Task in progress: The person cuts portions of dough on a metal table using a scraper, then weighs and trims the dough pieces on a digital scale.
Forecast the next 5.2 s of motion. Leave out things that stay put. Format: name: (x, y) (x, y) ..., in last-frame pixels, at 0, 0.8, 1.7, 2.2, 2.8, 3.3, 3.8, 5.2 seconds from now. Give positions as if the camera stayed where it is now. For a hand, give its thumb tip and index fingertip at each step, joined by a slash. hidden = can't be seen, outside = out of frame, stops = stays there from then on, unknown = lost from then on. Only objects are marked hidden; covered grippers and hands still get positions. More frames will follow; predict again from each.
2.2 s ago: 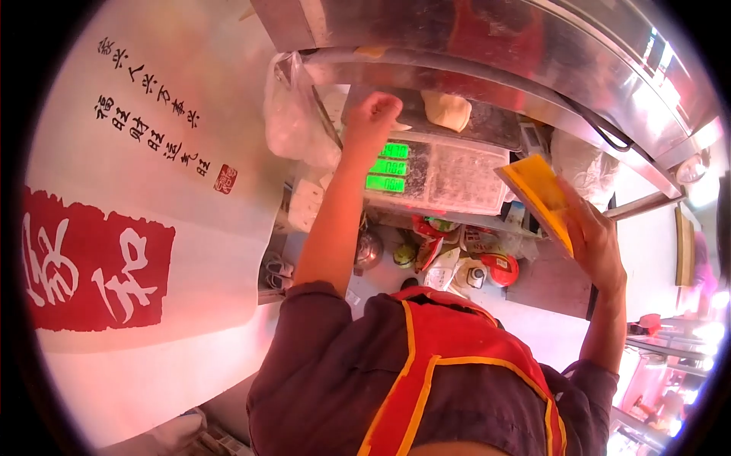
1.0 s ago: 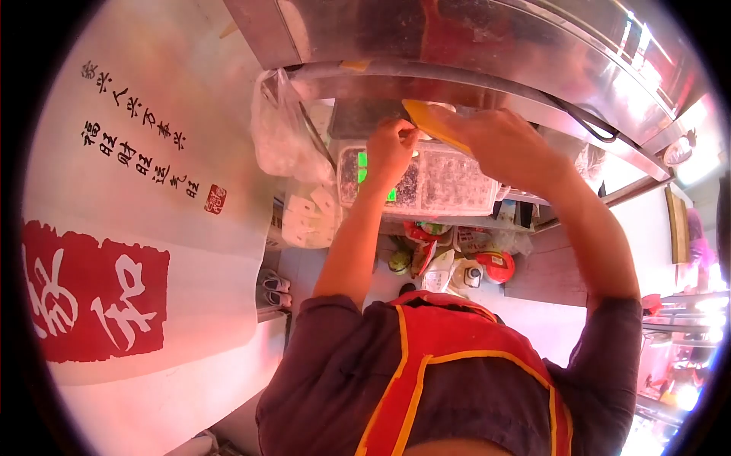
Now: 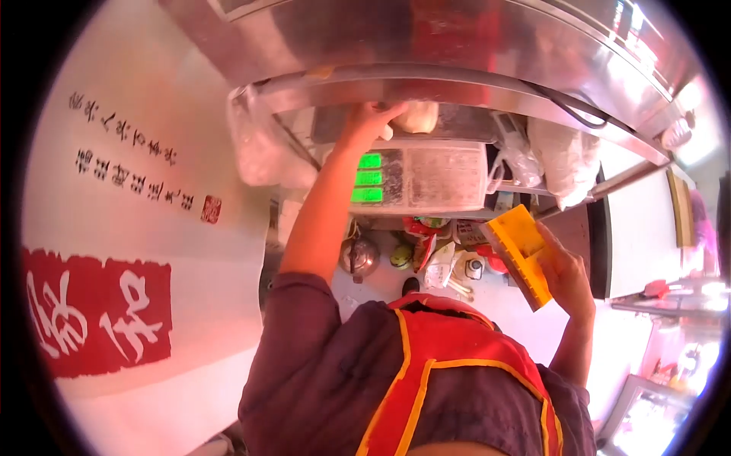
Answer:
yellow dough scraper: (520, 253) (560, 411) outside outside outside outside outside outside
rounded dough portion: (417, 116) (532, 274) outside outside outside stops
small dough scrap: (386, 132) hidden hidden hidden outside outside hidden hidden
left hand: (405, 100)/(391, 98) (515, 257)/(511, 238) outside outside outside outside outside outside
right hand: (547, 258)/(542, 227) (558, 419)/(574, 402) outside outside outside outside outside outside

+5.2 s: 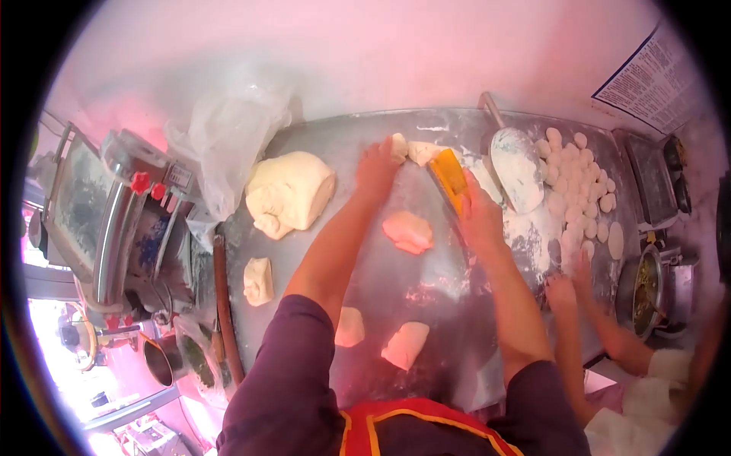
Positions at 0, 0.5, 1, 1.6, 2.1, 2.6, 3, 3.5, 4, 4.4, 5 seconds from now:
yellow dough scraper: (450, 182) (473, 182) (456, 175) (475, 157) (528, 237) (520, 230) (511, 231) (522, 254) (518, 257) (476, 228) (249, 202)
oblong dough portion: (396, 147) (390, 142) (382, 143) (389, 160) (454, 224) (419, 144) stops
lumpy dough portion: (408, 231) (408, 231) (408, 231) (408, 231) (408, 231) (408, 231) (371, 169) (363, 151) stops
rectangular dough portion: (405, 344) (405, 344) (405, 344) (405, 344) (405, 344) (405, 344) (405, 344) (405, 344) (408, 213) (402, 181) (402, 181)
left hand: (397, 165)/(387, 138) (392, 153)/(387, 143) (389, 156)/(377, 142) (392, 160)/(385, 151) (446, 228)/(450, 222) (420, 175)/(410, 151) (379, 162)/(367, 143) (413, 335)/(429, 299) (408, 214)/(400, 186) (303, 228)/(266, 206) (296, 232)/(276, 212)
right hand: (466, 199)/(467, 170) (488, 193)/(496, 165) (470, 177)/(482, 152) (493, 171)/(509, 143) (539, 256)/(558, 234) (533, 251)/(550, 228) (525, 253)/(542, 228) (535, 274)/(551, 250) (532, 277)/(550, 253) (495, 256)/(504, 237) (276, 196)/(240, 190)

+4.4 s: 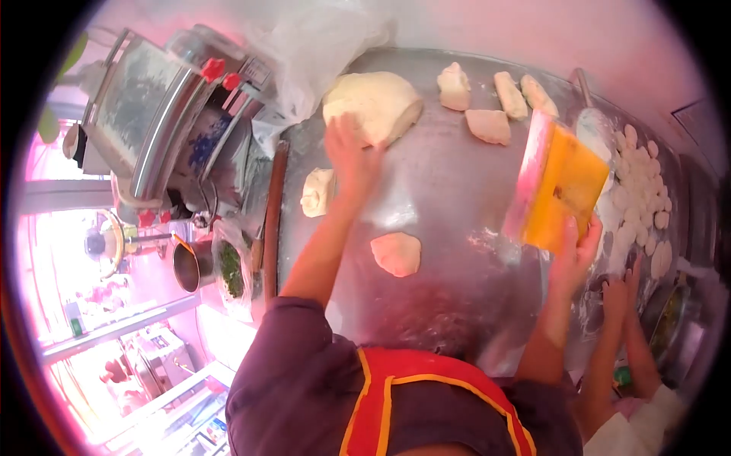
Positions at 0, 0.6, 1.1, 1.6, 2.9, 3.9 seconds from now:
yellow dough scraper: (560, 188) (334, 105) (328, 118) (447, 175) (512, 371) (525, 366)
folded dough chunk: hidden hidden (347, 141) (368, 139) (455, 289) (521, 257)
left hand: (385, 144)/(350, 114) (373, 148)/(357, 124) (377, 164)/(364, 138) (365, 135)/(327, 126) (432, 314)/(439, 287) (526, 254)/(525, 242)
right hand: (572, 220)/(581, 206) (367, 104)/(327, 91) (350, 127)/(319, 112) (449, 183)/(470, 152) (519, 378)/(550, 360) (529, 377)/(558, 357)

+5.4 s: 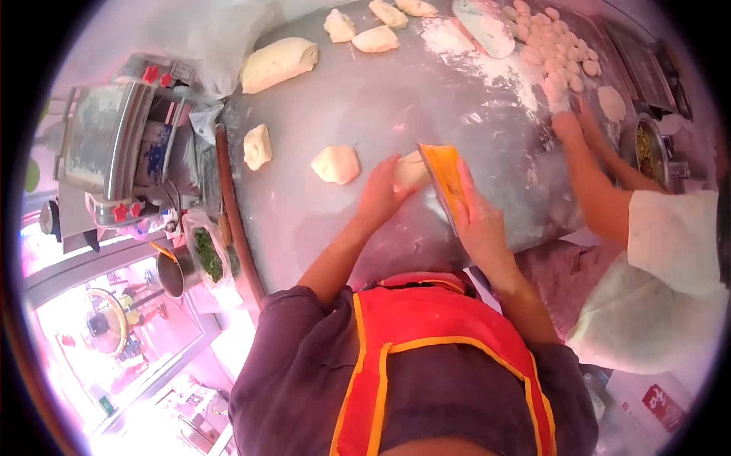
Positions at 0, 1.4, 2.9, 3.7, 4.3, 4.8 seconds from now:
yellow dough scraper: (442, 185) (501, 364) outside outside outside outside
folded dough chunk: (411, 172) (465, 298) (570, 454) outside stops
left hand: (416, 189)/(397, 155) (480, 277)/(489, 300) outside/(569, 455) outside outside outside
right hand: (460, 202)/(464, 163) (493, 379)/(521, 367) outside outside outside outside

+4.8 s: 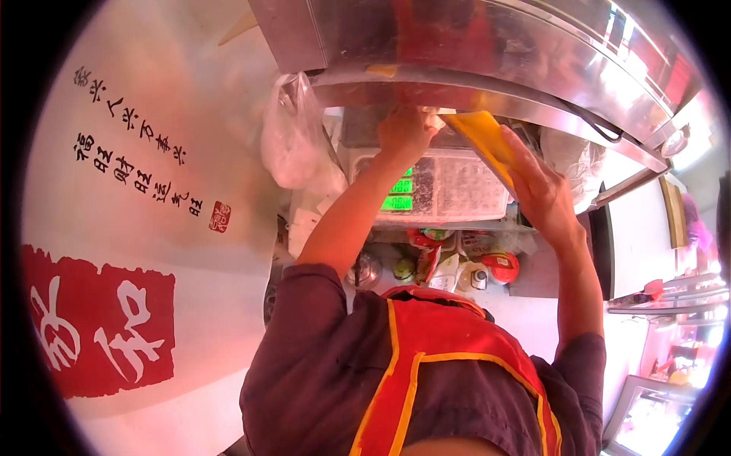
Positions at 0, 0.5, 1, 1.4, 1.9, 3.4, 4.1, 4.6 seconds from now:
yellow dough scraper: (484, 144) (433, 122) (512, 172) (542, 254) (547, 288) (511, 202) (542, 287) (568, 374)
folded dough chunk: (435, 117) (435, 117) (435, 117) (435, 117) (435, 117) (435, 117) (437, 121) (456, 133)
left hand: (436, 127)/(418, 117) (420, 131)/(415, 132) (388, 111)/(388, 120) (385, 93)/(387, 90) (424, 91)/(408, 76) (383, 107)/(392, 114) (428, 94)/(420, 81) (459, 128)/(453, 117)
right hand: (516, 170)/(506, 130) (482, 147)/(436, 111) (553, 193)/(531, 148) (560, 260)/(568, 226) (560, 296)/(573, 266) (542, 217)/(534, 178) (560, 300)/(567, 271) (559, 391)/(585, 365)

